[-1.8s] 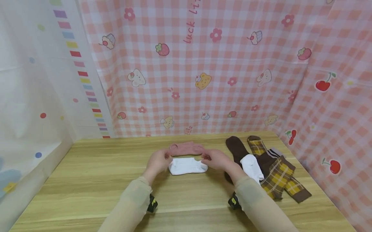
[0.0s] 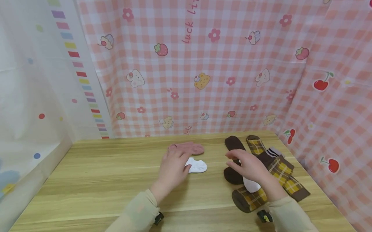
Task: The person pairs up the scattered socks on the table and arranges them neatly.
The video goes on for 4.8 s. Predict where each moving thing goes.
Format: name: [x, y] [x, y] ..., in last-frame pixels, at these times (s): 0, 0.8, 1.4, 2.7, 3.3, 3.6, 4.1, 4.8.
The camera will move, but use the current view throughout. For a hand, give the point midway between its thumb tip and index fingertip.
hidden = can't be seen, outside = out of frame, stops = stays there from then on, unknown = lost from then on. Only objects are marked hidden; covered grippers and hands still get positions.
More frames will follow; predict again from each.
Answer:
white ankle sock: [251, 184] [251, 184] [251, 184] [249, 172] [245, 171] [240, 177] [237, 183] [237, 182]
left hand: [191, 157] [202, 165] [208, 168] [216, 171] [217, 167] stops
right hand: [224, 158] [240, 159] [249, 161] [251, 162] [242, 160] [235, 165] [230, 169] [238, 166]

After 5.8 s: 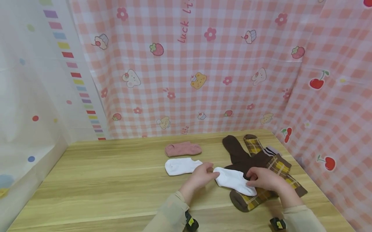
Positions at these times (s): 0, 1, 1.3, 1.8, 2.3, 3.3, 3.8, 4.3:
white ankle sock: [234, 181] [234, 182] [233, 181] [230, 177] [228, 175] [213, 166] [207, 162] [198, 161]
left hand: [215, 167] [216, 172] [214, 172] [212, 168] [209, 165] [194, 156] [187, 154] [180, 152]
right hand: [243, 179] [241, 180] [240, 176] [238, 172] [236, 170] [225, 161] [219, 156] [211, 155]

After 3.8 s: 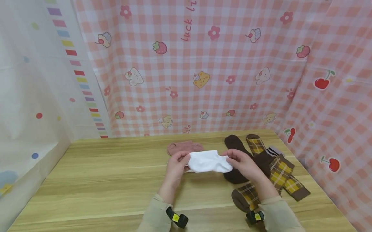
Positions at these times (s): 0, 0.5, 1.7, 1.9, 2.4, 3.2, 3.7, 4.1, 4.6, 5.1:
white ankle sock: [209, 162] [200, 160] [190, 160] [189, 161] [188, 162] stops
left hand: [189, 153] [182, 152] [172, 153] [171, 153] [171, 155] [169, 156] [170, 157] [178, 162] [182, 172] [183, 178]
right hand: [221, 156] [214, 154] [202, 153] [200, 154] [199, 155] [199, 155] [199, 154] [196, 161] [192, 168] [193, 174]

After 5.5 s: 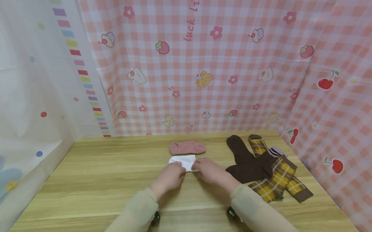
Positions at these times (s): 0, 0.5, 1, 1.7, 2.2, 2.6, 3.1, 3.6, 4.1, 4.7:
white ankle sock: [188, 162] [187, 157] stops
left hand: [183, 173] [183, 166] [183, 160] [183, 160] [183, 163] [185, 163] [192, 162] [196, 163] [200, 165] [207, 169]
right hand: [194, 169] [195, 162] [195, 158] [195, 157] [195, 160] [200, 160] [202, 159] [205, 159] [210, 160] [219, 162]

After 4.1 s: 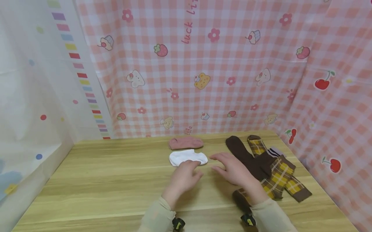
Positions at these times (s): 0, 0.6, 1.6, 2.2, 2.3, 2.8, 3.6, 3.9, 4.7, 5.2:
left hand: [200, 165] [207, 170] [224, 178] [233, 184] [233, 184] [235, 185] [235, 188] [235, 188] stops
right hand: [209, 160] [218, 163] [241, 161] [253, 158] [255, 158] [268, 154] [276, 154] [276, 155] [273, 157] [277, 160]

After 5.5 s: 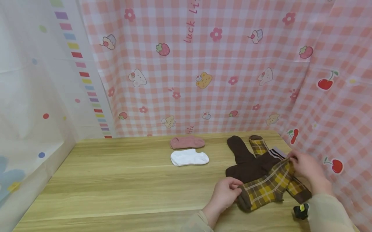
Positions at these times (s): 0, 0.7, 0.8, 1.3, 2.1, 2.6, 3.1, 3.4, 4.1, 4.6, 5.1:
yellow and brown plaid sock: [271, 185] [264, 174] [262, 172] [256, 165] [245, 165] [237, 165] [228, 169] [220, 172] [208, 176] [200, 178] [195, 178]
left hand: [238, 184] [230, 176] [228, 174] [219, 166] [206, 159] [198, 157] [191, 158] [186, 159] [177, 161] [170, 161] [167, 160]
right hand: [283, 157] [285, 148] [285, 147] [281, 144] [272, 144] [263, 147] [254, 150] [245, 152] [233, 156] [224, 158] [219, 159]

